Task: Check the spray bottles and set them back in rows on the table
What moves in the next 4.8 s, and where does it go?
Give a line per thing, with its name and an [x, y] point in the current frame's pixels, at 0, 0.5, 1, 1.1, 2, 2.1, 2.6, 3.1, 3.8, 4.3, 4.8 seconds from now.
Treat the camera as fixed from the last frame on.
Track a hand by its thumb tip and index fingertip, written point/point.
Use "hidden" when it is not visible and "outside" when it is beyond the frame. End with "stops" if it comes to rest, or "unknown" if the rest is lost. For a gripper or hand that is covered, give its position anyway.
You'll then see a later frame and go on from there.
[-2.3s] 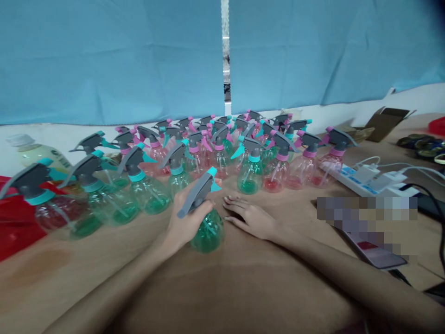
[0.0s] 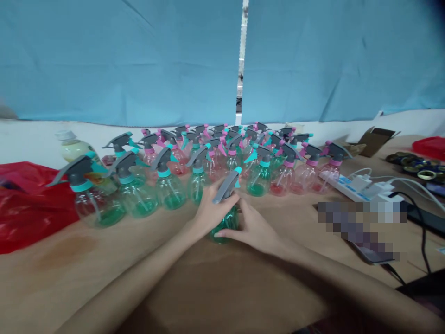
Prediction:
green spray bottle with grey and teal trigger: [226, 210] [229, 185] [226, 178] [226, 178] [235, 169] stops
green spray bottle with grey and teal trigger: [260, 172] [260, 172] [260, 172] [260, 172] [260, 171] [260, 172] [263, 196] [241, 199] [230, 211] stops
left hand: [235, 194]/[236, 192] [215, 203]/[214, 178] [217, 205]/[215, 184] [218, 206]/[217, 187] [236, 198]/[236, 194] [239, 198]/[239, 196] [275, 199]/[251, 165] [257, 189]/[245, 169] [239, 196]/[249, 184] [239, 197]/[247, 193] [243, 196]/[248, 187]
right hand: [220, 237]/[226, 196] [226, 199]/[236, 178] [222, 189]/[233, 173] [221, 188]/[233, 172] [254, 173]/[264, 159] [253, 176]/[264, 163] [253, 224]/[261, 189] [232, 228]/[240, 198] [249, 214]/[248, 208] [250, 212]/[247, 203] [250, 212]/[247, 203]

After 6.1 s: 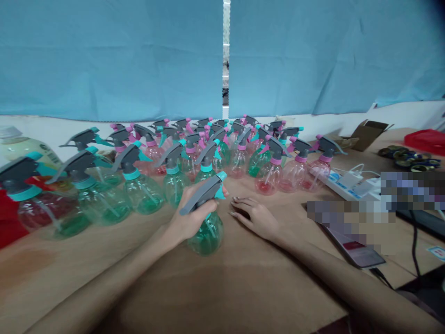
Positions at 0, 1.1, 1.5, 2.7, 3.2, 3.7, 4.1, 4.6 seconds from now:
left hand: [216, 202]/[223, 199] [220, 200]/[227, 190] unknown

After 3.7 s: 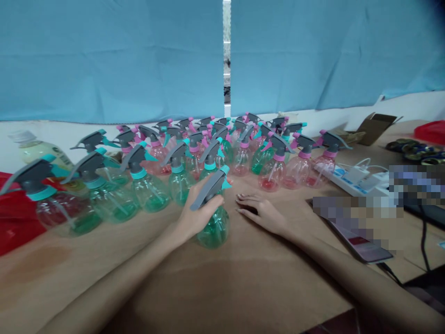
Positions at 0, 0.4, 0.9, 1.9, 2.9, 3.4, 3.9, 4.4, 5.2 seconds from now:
green spray bottle with grey and teal trigger: [211, 212] [212, 212] [212, 212] [213, 213] [213, 213] [239, 204] [253, 185] [238, 169] [238, 169]
left hand: [221, 196]/[228, 188] [222, 196]/[227, 192] [225, 193]/[230, 186] [222, 196]/[228, 192] [221, 196]/[223, 196] [246, 189]/[250, 188] [242, 212]/[236, 191] [215, 219]/[218, 212] [217, 220]/[219, 212]
right hand: [240, 211]/[234, 201] [241, 211]/[234, 201] [241, 211]/[234, 202] [241, 211]/[233, 202] [239, 216]/[233, 205] [231, 236]/[235, 199] [249, 202]/[258, 180] [235, 183]/[246, 171] [259, 175]/[263, 171]

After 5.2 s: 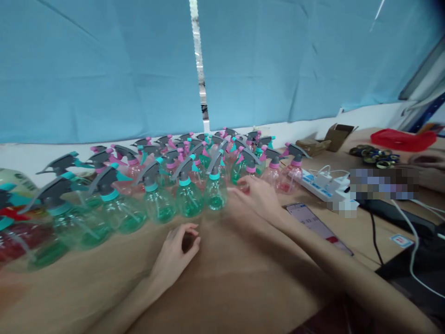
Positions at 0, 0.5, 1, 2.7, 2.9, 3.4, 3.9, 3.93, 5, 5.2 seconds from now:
pink spray bottle with grey and pink trigger: [250, 174] [249, 175] [246, 202] [172, 246] [172, 246] [173, 245] [171, 248] [171, 248] [176, 243] [175, 243]
left hand: [195, 238]/[197, 229] [203, 232]/[204, 230] [250, 208]/[233, 177] [180, 231]/[188, 214] [182, 231]/[191, 207] [183, 228]/[191, 209] [178, 232]/[181, 227] [178, 232]/[181, 227] [182, 225]/[186, 214] [183, 225]/[188, 214]
right hand: [232, 190]/[238, 185] [244, 180]/[253, 165] [238, 223]/[250, 199] [208, 276]/[200, 234] [207, 273]/[199, 235] [208, 271]/[199, 238] unknown

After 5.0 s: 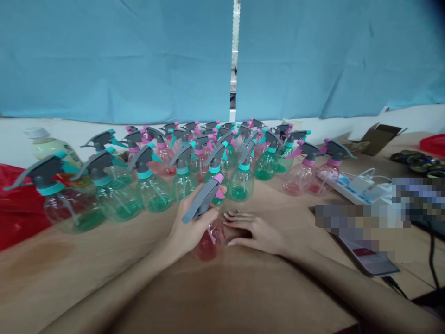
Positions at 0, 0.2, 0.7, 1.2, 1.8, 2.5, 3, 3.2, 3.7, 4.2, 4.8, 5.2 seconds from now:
left hand: [215, 207]/[219, 198] [217, 208]/[221, 197] [216, 208]/[223, 195] [217, 210]/[216, 209] [214, 211]/[215, 210] [216, 207]/[215, 203] [216, 207]/[220, 198] [216, 207]/[219, 199] [211, 210]/[214, 209] [212, 208]/[218, 200] [213, 207]/[213, 206] [214, 210]/[215, 206]
right hand: [232, 248]/[222, 224] [232, 244]/[222, 224] [232, 238]/[226, 219] [233, 233]/[229, 216] stops

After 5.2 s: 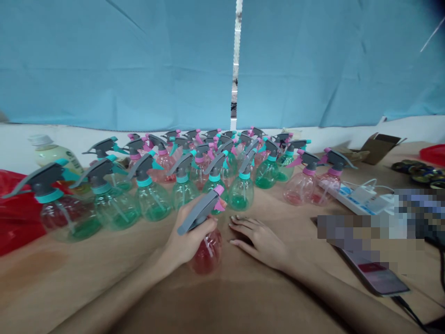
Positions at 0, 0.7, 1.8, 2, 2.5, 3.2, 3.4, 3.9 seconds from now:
pink spray bottle with grey and pink trigger: [204, 237] [204, 238] [253, 225] [273, 223] [281, 206] [269, 178] stops
left hand: [214, 221]/[215, 216] [212, 221]/[215, 218] [258, 206]/[262, 198] [282, 203]/[283, 195] [281, 219]/[272, 198] [256, 239]/[264, 229] [256, 239]/[264, 229] [256, 232]/[260, 224]
right hand: [234, 244]/[228, 227] [234, 244]/[228, 226] [244, 262]/[246, 221] [260, 263]/[262, 215] [276, 222]/[281, 197] [264, 193]/[275, 180] [264, 191]/[275, 177] [315, 181]/[319, 178]

